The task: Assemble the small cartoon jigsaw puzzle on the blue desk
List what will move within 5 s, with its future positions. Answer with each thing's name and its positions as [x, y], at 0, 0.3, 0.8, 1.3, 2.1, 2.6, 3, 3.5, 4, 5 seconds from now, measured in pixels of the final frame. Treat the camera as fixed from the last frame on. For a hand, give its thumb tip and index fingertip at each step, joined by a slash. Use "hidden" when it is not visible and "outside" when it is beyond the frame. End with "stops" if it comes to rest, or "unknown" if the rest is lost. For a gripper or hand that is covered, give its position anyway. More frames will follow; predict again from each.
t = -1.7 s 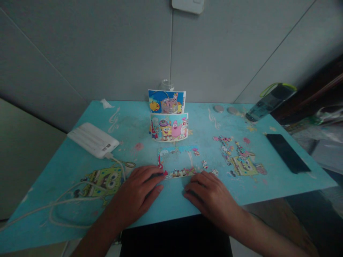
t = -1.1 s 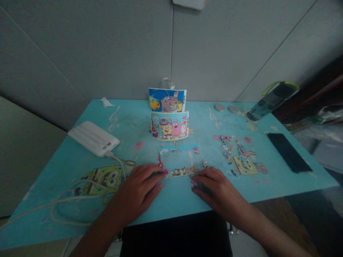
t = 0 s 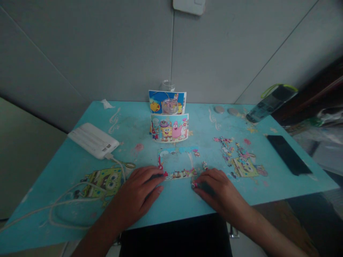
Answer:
small pink and red jigsaw piece: [194, 185] [201, 162] [198, 158] [198, 158] [198, 159] [206, 154] stops
small white and pink patterned jigsaw piece: [205, 166] [205, 166] [205, 166] [205, 166] [205, 166] [205, 166] [205, 166] [205, 166] [198, 159] [198, 160]
right hand: [198, 189]/[196, 185] [203, 166]/[202, 164] [201, 161]/[199, 159] [202, 164]/[198, 160] [200, 163]/[197, 157] [209, 154]/[207, 154] [211, 167]/[208, 163] [207, 170]/[207, 166] [201, 163]/[200, 160] [201, 164]/[199, 160]

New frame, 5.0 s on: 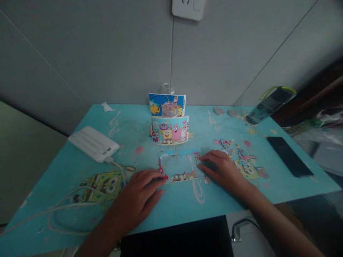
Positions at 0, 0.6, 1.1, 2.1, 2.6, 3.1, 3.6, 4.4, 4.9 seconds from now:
small pink and red jigsaw piece: [206, 158] [206, 158] [206, 158] [206, 158] [206, 158] [206, 158] [206, 159] [207, 162] [203, 167]
small white and pink patterned jigsaw piece: [198, 162] [198, 162] [198, 162] [215, 168] stops
right hand: [201, 166]/[200, 162] [202, 167]/[199, 161] [200, 167]/[197, 159] [232, 172]/[227, 167] [227, 175]/[222, 171] [222, 170]/[217, 168] [209, 161]/[204, 157] [209, 166]/[202, 159] [206, 170]/[201, 168]

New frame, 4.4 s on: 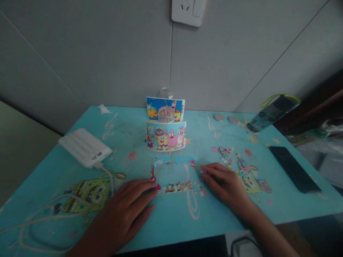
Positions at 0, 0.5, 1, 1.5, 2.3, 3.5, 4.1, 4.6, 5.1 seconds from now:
small pink and red jigsaw piece: [203, 172] [200, 177] stops
small orange and white jigsaw piece: [203, 193] [203, 193] [202, 194] [206, 200] [208, 200] [205, 204] stops
right hand: [206, 177]/[198, 169] [202, 180]/[197, 179] [207, 198]/[202, 192] [210, 205]/[212, 200] [213, 205]/[207, 196] [228, 187]/[221, 184] [222, 184]/[216, 180] [216, 181]/[217, 182] [210, 184]/[201, 176]

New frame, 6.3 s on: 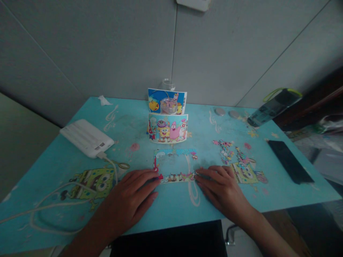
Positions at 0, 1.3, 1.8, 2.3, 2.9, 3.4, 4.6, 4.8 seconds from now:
small white and pink patterned jigsaw piece: [196, 173] [198, 174] [199, 173] [203, 170] [196, 166] [195, 161] stops
right hand: [204, 184]/[195, 180] [203, 179]/[196, 171] [201, 178]/[199, 175] [202, 162]/[197, 160] [197, 169]/[198, 166] [197, 167]/[197, 160] [198, 166]/[194, 159] [213, 165]/[207, 158]

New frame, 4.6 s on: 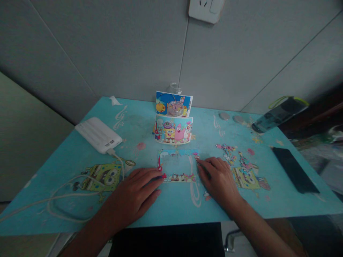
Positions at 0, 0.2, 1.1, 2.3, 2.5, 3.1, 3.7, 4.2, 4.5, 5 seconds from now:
small pink and red jigsaw piece: [205, 170] [205, 170] [206, 176] stops
small white jigsaw piece with dark markings: hidden hidden hidden [215, 183] [215, 183] [203, 169] [199, 168] stops
right hand: [201, 168]/[197, 161] [215, 168]/[209, 161] [210, 183]/[204, 177] [222, 187]/[212, 178] [221, 186]/[212, 180] [206, 173]/[200, 168] [199, 174]/[201, 166] [209, 170]/[204, 166] [203, 171]/[199, 166] [203, 172]/[199, 167]

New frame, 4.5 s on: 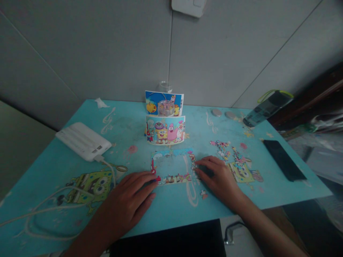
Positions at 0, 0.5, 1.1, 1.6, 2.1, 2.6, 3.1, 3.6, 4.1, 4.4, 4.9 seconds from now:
small white jigsaw piece with dark markings: [194, 166] [194, 167] [203, 164] [205, 168] [206, 171] [207, 170] [207, 170] [207, 170] hidden hidden hidden
small orange and white jigsaw piece: [204, 194] [204, 194] [204, 194] [204, 194] [204, 194] [204, 194] [202, 192] [203, 193] [195, 169] stops
right hand: [199, 170]/[194, 165] [198, 170]/[195, 166] [209, 164]/[205, 164] [208, 165]/[204, 165] [209, 167]/[204, 166] [203, 181]/[198, 177] [205, 197]/[206, 193] [207, 195]/[202, 193] [199, 171]/[194, 165] [199, 170]/[194, 165] [200, 174]/[193, 170]

